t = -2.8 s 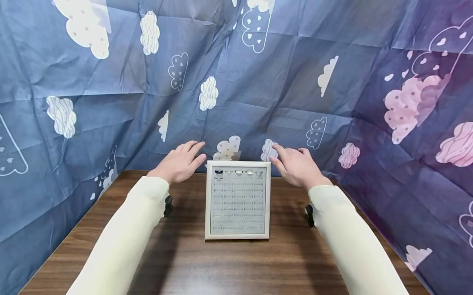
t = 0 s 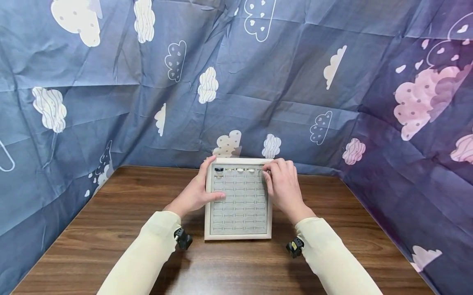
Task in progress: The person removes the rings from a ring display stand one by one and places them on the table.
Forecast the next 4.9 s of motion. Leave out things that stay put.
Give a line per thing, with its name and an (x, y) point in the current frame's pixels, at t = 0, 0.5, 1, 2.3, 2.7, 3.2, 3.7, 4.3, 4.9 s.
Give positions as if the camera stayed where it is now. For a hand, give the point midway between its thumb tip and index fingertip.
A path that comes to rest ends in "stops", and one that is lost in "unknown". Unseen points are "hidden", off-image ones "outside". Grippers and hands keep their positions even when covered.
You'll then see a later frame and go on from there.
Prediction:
thin silver ring: (263, 170) (272, 171) (280, 174) hidden hidden hidden hidden hidden (281, 212)
right hand: (271, 171) (282, 171) (290, 175) (297, 188) (295, 194) (293, 202) (292, 205) (292, 213) (291, 208)

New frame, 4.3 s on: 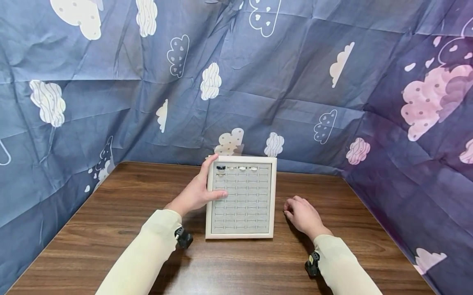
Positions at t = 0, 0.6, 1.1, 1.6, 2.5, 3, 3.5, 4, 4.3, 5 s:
right hand: (294, 212) (293, 207) (294, 199) (294, 188) (278, 180) (269, 176) (265, 172) stops

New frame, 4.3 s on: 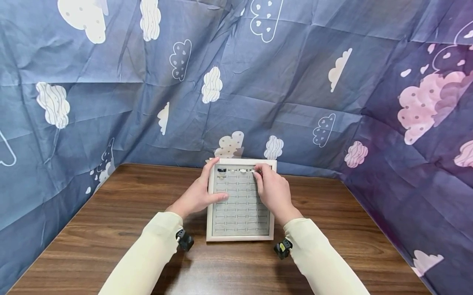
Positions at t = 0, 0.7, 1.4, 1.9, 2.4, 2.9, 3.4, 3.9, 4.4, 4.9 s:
gold ring with white stone: (253, 171) (255, 170) (259, 168) (269, 170) (279, 175) (288, 182) (295, 190) (295, 199) (297, 206) (296, 212)
right hand: (263, 171) (265, 170) (270, 171) (281, 173) (291, 177) (299, 183) (306, 189) (306, 199) (306, 206) (305, 212)

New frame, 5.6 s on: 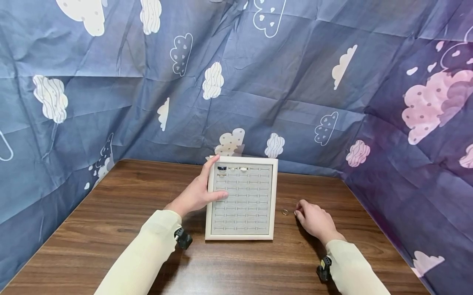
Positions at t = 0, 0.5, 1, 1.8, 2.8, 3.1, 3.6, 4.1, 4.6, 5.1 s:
right hand: (304, 211) (297, 185) (285, 179) (273, 177) (257, 173) (253, 170) (252, 169) (254, 169) (255, 169) (261, 170)

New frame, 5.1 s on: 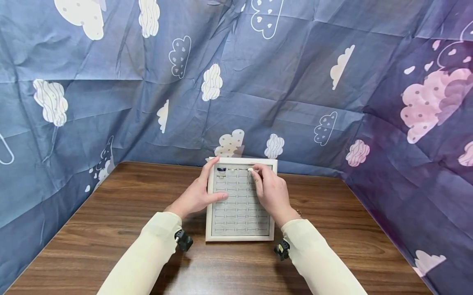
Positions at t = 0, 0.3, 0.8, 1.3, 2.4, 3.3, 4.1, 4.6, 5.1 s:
gold ring with white stone: (251, 170) (253, 170) (260, 174) (271, 179) (287, 191) (287, 205) (287, 218) stops
right hand: (260, 170) (263, 172) (270, 175) (281, 180) (298, 193) (297, 207) (296, 219) (296, 224) (295, 225)

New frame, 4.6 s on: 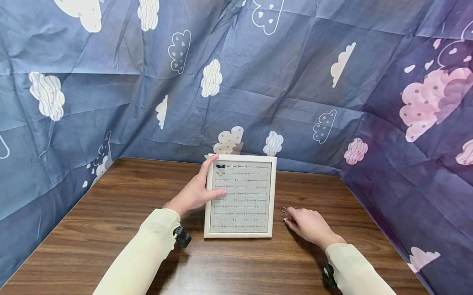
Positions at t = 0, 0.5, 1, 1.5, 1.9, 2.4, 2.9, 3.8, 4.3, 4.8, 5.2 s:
right hand: (295, 221) (293, 222) (296, 215) (293, 204) (287, 196) (276, 188) (262, 183) (248, 173) (244, 170) stops

